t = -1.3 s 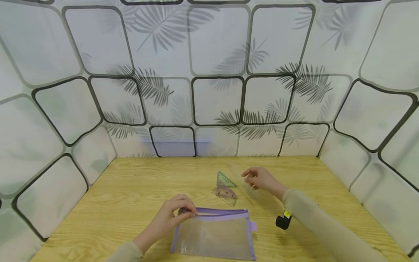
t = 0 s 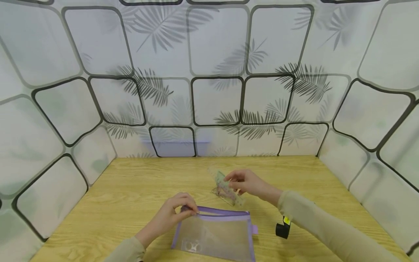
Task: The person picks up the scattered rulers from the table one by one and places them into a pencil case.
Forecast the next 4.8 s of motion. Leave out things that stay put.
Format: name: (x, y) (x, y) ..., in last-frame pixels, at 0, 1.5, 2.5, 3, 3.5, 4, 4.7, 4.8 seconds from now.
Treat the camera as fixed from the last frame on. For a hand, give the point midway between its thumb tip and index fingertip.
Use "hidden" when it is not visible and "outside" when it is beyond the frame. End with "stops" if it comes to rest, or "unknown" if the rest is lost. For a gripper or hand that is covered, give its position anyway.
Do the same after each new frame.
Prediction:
clear straight ruler: (226, 186) (215, 205) (213, 212) hidden hidden hidden hidden hidden
right hand: (226, 182) (221, 202) (220, 210) (220, 205) (220, 205) (220, 199) (225, 187) (226, 184)

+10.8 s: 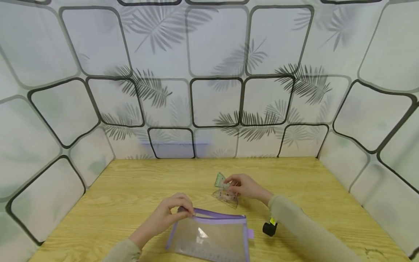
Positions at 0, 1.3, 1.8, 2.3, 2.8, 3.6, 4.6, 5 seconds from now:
pink transparent set square: (225, 191) (223, 196) (222, 201) (219, 204) (219, 210) hidden hidden hidden
right hand: (226, 186) (223, 191) (222, 193) (218, 198) (218, 205) (218, 202) (219, 197) (220, 191)

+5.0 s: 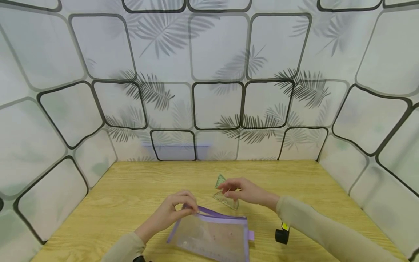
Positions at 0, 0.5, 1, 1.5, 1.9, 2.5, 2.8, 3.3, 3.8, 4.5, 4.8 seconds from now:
left hand: (197, 210) (198, 211) (198, 211) (198, 212) (200, 213) (198, 216) (200, 218) stops
right hand: (221, 192) (221, 184) (219, 176) (219, 177) (220, 178) (220, 178) (218, 179) (218, 181) (220, 180) stops

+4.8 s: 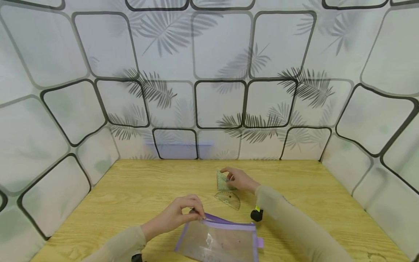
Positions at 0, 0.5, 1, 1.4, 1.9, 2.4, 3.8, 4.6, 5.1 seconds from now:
green transparent set square: (223, 183) (223, 183) (224, 184) (224, 187) (223, 192) (224, 201) (225, 210) hidden hidden
right hand: (222, 177) (223, 176) (224, 177) (224, 179) (224, 184) (225, 192) (225, 206) (224, 211) (224, 207)

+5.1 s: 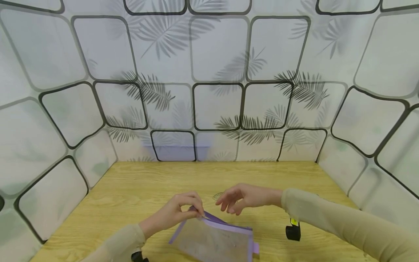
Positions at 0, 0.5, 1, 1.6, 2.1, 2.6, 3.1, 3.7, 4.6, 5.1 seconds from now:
right hand: (222, 207) (223, 202) (222, 199) (221, 194) (220, 194) (221, 193) (220, 193) stops

